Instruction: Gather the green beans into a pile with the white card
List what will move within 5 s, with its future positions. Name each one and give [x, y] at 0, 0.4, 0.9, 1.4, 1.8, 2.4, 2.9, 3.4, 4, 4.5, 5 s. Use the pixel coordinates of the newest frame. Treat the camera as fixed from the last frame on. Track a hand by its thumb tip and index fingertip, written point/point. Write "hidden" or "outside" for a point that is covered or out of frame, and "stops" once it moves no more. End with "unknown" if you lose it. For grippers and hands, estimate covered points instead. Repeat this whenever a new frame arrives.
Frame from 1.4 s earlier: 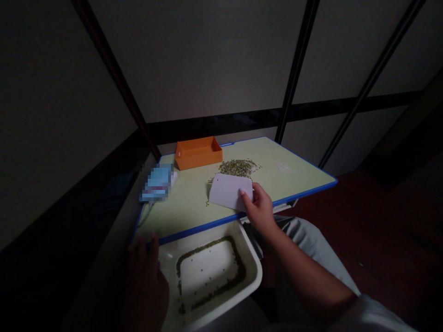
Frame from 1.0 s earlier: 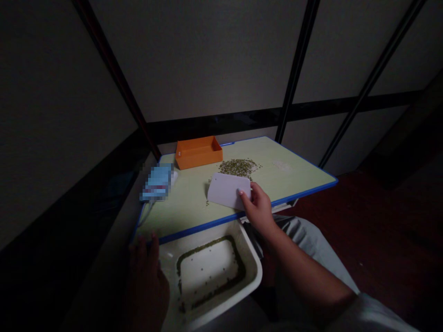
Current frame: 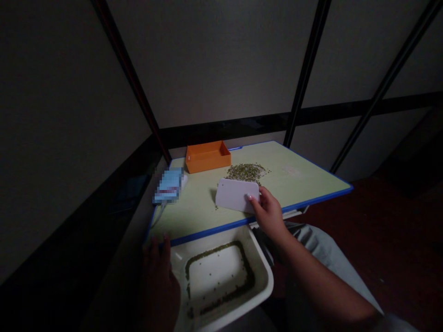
left hand: [166, 263]/[168, 240] [167, 262]/[168, 241] [171, 258]/[169, 241] [173, 259]/[169, 239] [173, 257]/[170, 239] [173, 259]/[172, 241] [171, 263]/[171, 240] stops

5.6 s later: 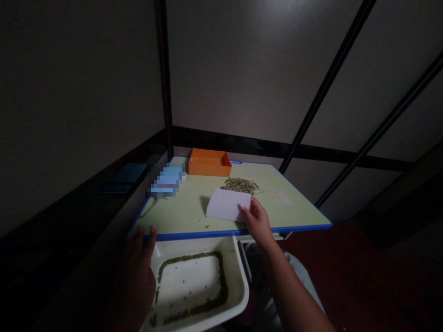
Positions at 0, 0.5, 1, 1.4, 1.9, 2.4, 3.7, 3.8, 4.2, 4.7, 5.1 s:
white plastic card: [228, 205] [228, 206] [221, 211] [220, 212] [219, 212] [219, 215] [204, 212] [205, 213] [242, 191] [249, 207] [244, 206]
left hand: [146, 260]/[154, 231] [153, 254]/[154, 232] [152, 255]/[155, 232] [146, 258]/[154, 232] stops
right hand: [239, 205]/[240, 201] [240, 206]/[240, 203] [233, 212]/[233, 210] [232, 215]/[233, 194] [230, 216]/[231, 195] [229, 217]/[229, 200] [214, 210]/[213, 195] [214, 211]/[212, 197] [251, 196]/[259, 177] [260, 214]/[264, 213] [255, 212]/[256, 212]

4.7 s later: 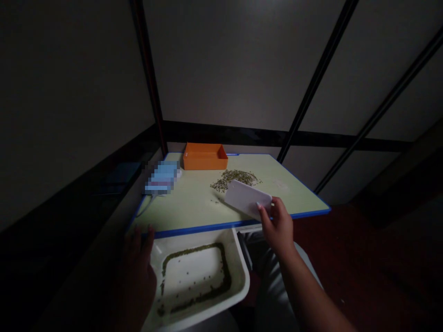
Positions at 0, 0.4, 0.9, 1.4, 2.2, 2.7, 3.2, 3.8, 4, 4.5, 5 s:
white plastic card: [247, 199] [242, 199] [244, 197] [243, 195] [242, 199] [241, 201] [240, 201] [240, 199] [239, 199] stops
right hand: [258, 206]/[262, 204] [253, 203]/[254, 203] [256, 203]/[258, 202] [253, 201]/[256, 200] [252, 203]/[254, 201] [252, 205]/[255, 203] [249, 204]/[252, 203] [250, 204]/[253, 204] [249, 204]/[252, 203] [248, 205]/[250, 204] [245, 206]/[247, 205]

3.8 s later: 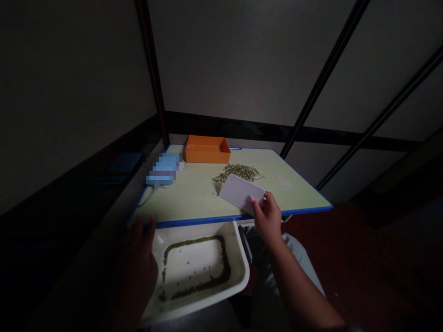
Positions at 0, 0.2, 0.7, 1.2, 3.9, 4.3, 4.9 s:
right hand: [252, 198]/[254, 198] [250, 198]/[253, 198] [249, 199]/[251, 198] [246, 200]/[249, 199] [245, 193]/[248, 192] stops

